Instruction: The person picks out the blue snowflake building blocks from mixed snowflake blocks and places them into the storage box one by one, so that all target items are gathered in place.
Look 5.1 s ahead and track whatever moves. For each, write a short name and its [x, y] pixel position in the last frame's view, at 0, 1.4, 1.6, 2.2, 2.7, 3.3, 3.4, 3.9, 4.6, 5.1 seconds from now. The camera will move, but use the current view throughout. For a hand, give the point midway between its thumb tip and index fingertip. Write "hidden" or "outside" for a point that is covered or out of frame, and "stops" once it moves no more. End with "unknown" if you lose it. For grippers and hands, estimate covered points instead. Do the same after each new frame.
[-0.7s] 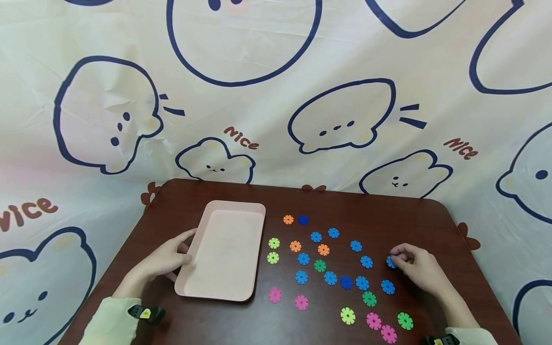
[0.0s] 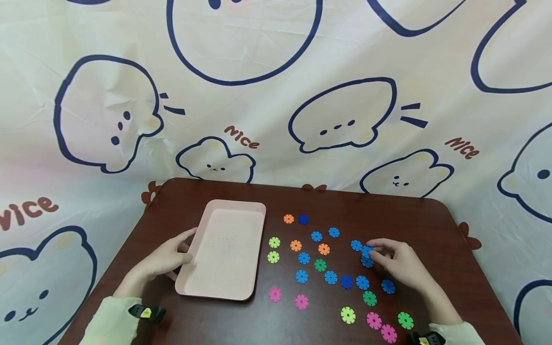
blue snowflake block: [367, 251] [245, 257] [229, 262] [209, 274] stops
right hand: [362, 249] [238, 256] [222, 262] [202, 274] [205, 270] [217, 277] [226, 275] [261, 270] [291, 272] [295, 277]

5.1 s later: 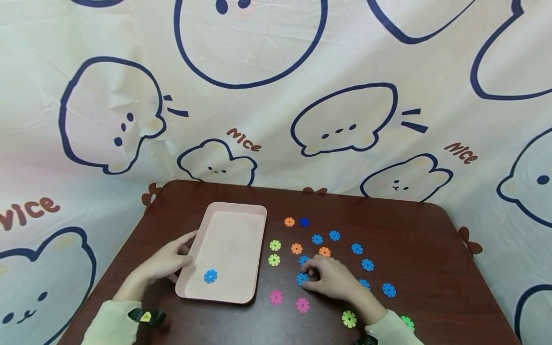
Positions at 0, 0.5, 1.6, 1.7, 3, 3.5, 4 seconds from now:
blue snowflake block: [303, 279] [302, 279] [299, 281] [298, 280] [249, 260] [223, 258] [216, 261]
right hand: [296, 280] [297, 281] [293, 279] [293, 278] [242, 260] [217, 259] [210, 260]

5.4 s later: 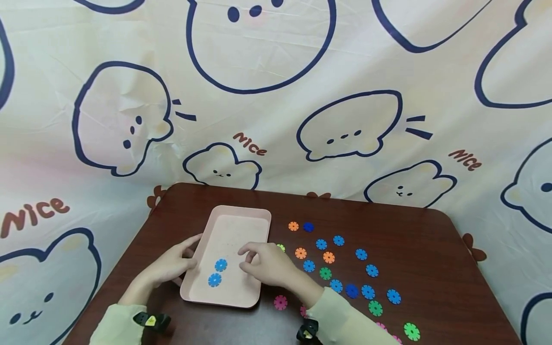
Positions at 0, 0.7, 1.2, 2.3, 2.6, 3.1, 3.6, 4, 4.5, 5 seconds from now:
blue snowflake block: [309, 265] hidden hidden [308, 265] [309, 265] [307, 265] [302, 266] [293, 259] [271, 252] [243, 249]
right hand: [234, 260] [281, 256] [297, 260] [301, 267] [302, 267] [301, 266] [297, 263] [288, 258] [265, 251] [236, 247]

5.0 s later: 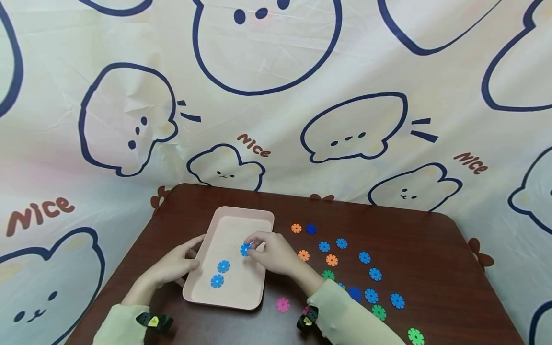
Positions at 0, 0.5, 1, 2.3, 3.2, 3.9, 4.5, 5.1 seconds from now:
blue snowflake block: [246, 250] [231, 250] stops
right hand: [240, 249] [226, 248] [222, 249] [246, 243] [299, 234] [319, 242] [318, 247] [317, 246]

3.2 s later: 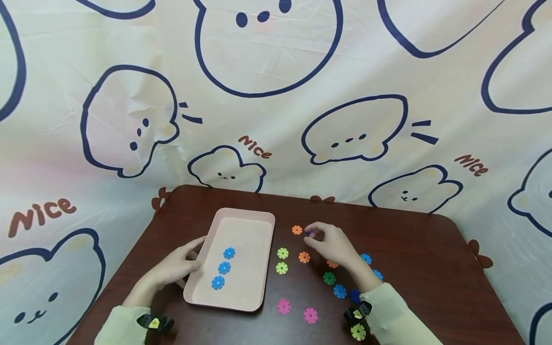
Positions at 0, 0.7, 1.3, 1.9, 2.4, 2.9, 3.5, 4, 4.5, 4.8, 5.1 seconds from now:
blue snowflake block: hidden [323, 248] [325, 249] [324, 247] [322, 246] [312, 241] [286, 238] [259, 238] [240, 238] [237, 239] [234, 240]
right hand: [299, 236] [320, 244] [319, 249] [317, 248] [316, 246] [305, 241] [279, 238] [252, 238] [233, 237] [230, 237] [228, 239]

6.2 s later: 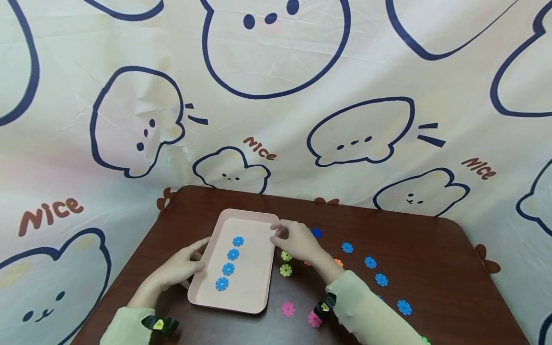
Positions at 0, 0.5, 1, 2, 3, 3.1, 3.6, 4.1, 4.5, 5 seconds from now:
blue snowflake block: [347, 247] hidden hidden [347, 246] [347, 246] [347, 246] [343, 243] [325, 235] [301, 231] [270, 230]
right hand: [266, 233] [302, 234] [325, 237] [341, 246] [341, 246] [341, 246] [336, 242] [318, 236] [294, 232] [264, 230]

